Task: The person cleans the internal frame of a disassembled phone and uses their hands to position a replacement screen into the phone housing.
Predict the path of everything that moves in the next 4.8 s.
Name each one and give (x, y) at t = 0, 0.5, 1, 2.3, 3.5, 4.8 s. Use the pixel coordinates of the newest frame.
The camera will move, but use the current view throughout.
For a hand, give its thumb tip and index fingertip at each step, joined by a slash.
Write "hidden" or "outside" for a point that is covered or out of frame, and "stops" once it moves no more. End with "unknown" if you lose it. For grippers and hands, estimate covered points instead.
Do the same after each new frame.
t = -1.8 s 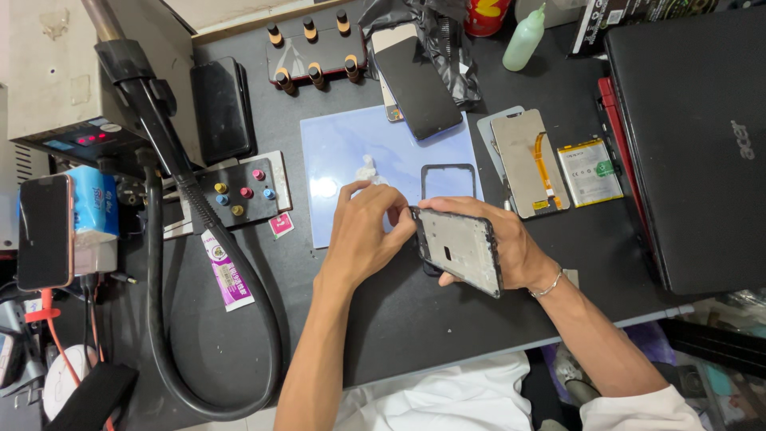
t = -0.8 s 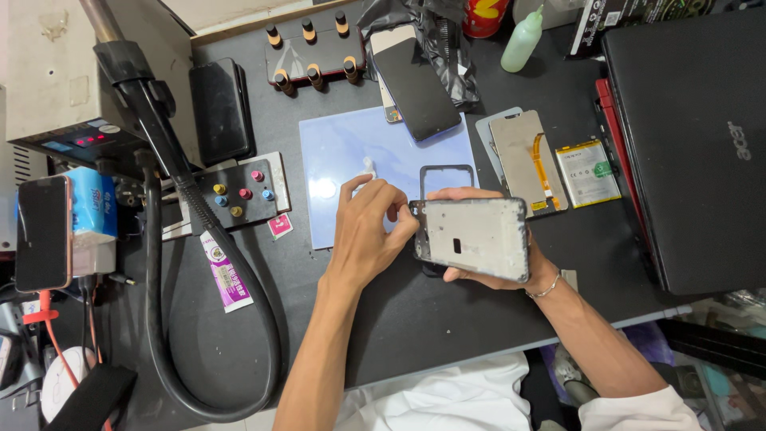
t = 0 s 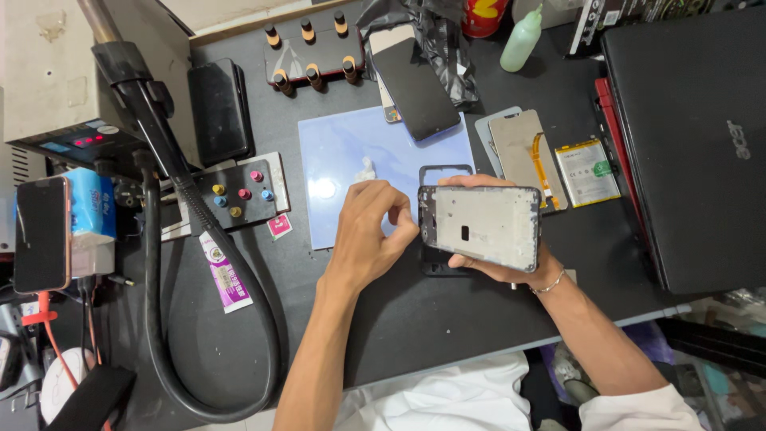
phone chassis with silver inner plate: (480, 225) (493, 214) (477, 236) (473, 243) (477, 241) (479, 235)
left hand: (404, 215)/(398, 214) (402, 203)/(399, 189) (414, 218)/(413, 210) stops
right hand: (449, 266)/(463, 184) (461, 262)/(470, 172) (450, 276)/(456, 193) (445, 283)/(453, 202) (454, 283)/(457, 203) (457, 281)/(459, 199)

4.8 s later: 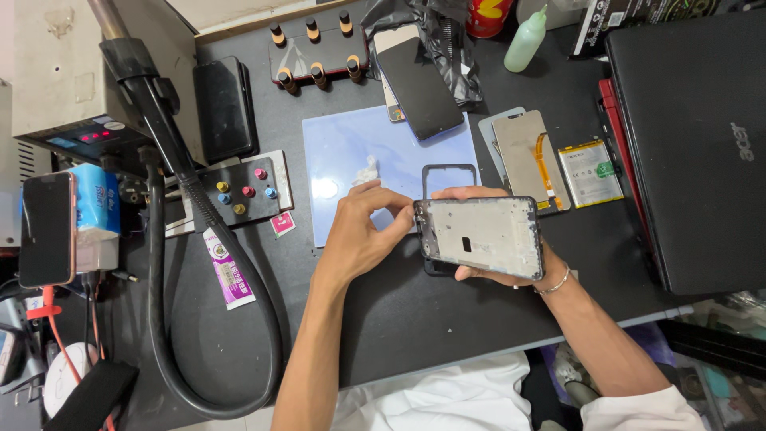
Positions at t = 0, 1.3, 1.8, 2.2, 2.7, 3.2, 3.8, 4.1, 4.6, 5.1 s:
phone chassis with silver inner plate: (480, 235) (482, 236) (474, 241) (480, 234) (473, 242) (476, 239) (477, 242) (477, 240) (462, 247) (468, 240)
right hand: (458, 280)/(461, 198) (459, 281)/(462, 199) (449, 283)/(452, 205) (458, 282)/(456, 199) (449, 283)/(452, 201) (453, 280)/(455, 200) (451, 280)/(457, 199) (449, 278)/(456, 200) (441, 280)/(443, 206) (439, 276)/(453, 200)

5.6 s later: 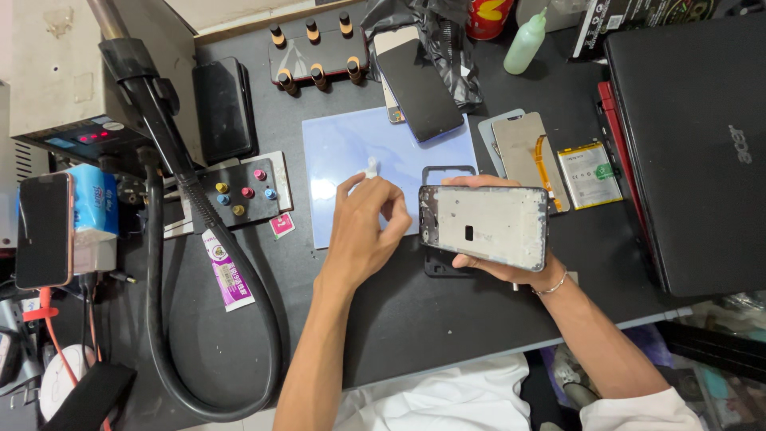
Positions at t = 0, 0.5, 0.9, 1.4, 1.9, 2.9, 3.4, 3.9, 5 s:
phone chassis with silver inner plate: (483, 225) (495, 210) (490, 196) (485, 195) (469, 219) (471, 214) (468, 214) (467, 212) (460, 230)
left hand: (403, 205)/(397, 208) (409, 209)/(414, 197) (413, 212)/(412, 201) (412, 209)/(411, 198) (408, 207)/(407, 198) stops
right hand: (453, 265)/(469, 184) (463, 263)/(474, 165) (477, 245)/(470, 184) (474, 233)/(465, 209) (456, 242)/(453, 223) (460, 243)/(456, 222) (457, 244)/(453, 223) (457, 243)/(451, 221) (446, 256)/(447, 227)

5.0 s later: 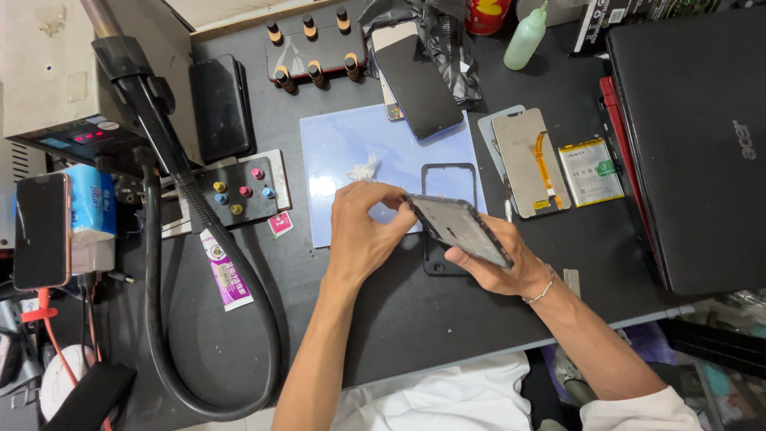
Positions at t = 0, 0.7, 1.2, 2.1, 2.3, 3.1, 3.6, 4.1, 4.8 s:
phone chassis with silver inner plate: (460, 230) (472, 219) (468, 231) (485, 194) (485, 192) (491, 191) (484, 220) (475, 221) (500, 191)
left hand: (408, 208)/(403, 201) (404, 204)/(404, 199) (405, 208)/(406, 195) (406, 210)/(407, 201) (404, 209)/(406, 204) (410, 214)/(412, 208) (413, 221)/(415, 215) (415, 224)/(414, 216) (419, 221)/(423, 216)
right hand: (445, 256)/(446, 227) (461, 251)/(456, 226) (456, 257)/(455, 226) (474, 238)/(469, 215) (477, 236)/(469, 215) (472, 246)/(475, 177) (446, 285)/(440, 207) (444, 286)/(437, 208) (484, 264)/(466, 167)

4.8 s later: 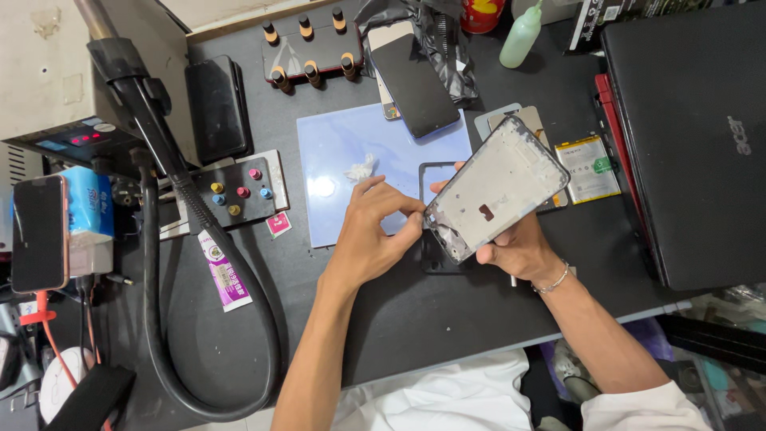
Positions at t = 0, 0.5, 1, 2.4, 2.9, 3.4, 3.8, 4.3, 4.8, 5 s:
phone chassis with silver inner plate: (496, 188) (490, 209) (502, 192) (487, 220) (482, 223) (467, 234) (488, 210) (488, 210) (508, 190) (521, 174)
left hand: (416, 219)/(419, 214) (417, 218)/(415, 211) (420, 217)/(420, 213) (416, 216)/(416, 211) (417, 213)/(416, 205) (416, 213)/(409, 215) (416, 210)/(411, 211) (414, 212)/(409, 211) (408, 207)/(405, 208) (401, 207)/(397, 212)
right hand: (481, 261)/(462, 164) (455, 277)/(442, 203) (482, 266)/(465, 168) (451, 282)/(441, 209) (452, 276)/(447, 196) (440, 283)/(443, 199) (455, 275)/(441, 211) (453, 275)/(442, 209) (485, 263)/(471, 165) (529, 231)/(490, 147)

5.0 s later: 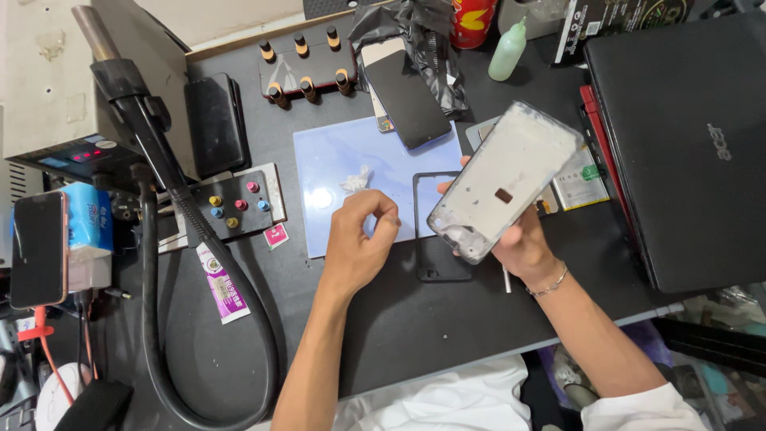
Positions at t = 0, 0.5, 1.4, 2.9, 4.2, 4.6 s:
phone chassis with silver inner plate: (506, 181) (505, 178) (482, 193) (491, 189) (476, 194) (468, 198)
left hand: (392, 216)/(389, 220) (408, 220)/(411, 210) (416, 226)/(411, 226) (406, 220)/(403, 222) (415, 231)/(415, 226) (415, 232)/(414, 228)
right hand: (515, 236)/(476, 156) (524, 227)/(464, 158) (476, 258)/(454, 171) (498, 249)/(464, 163) (476, 257)/(450, 178) (462, 264)/(447, 184)

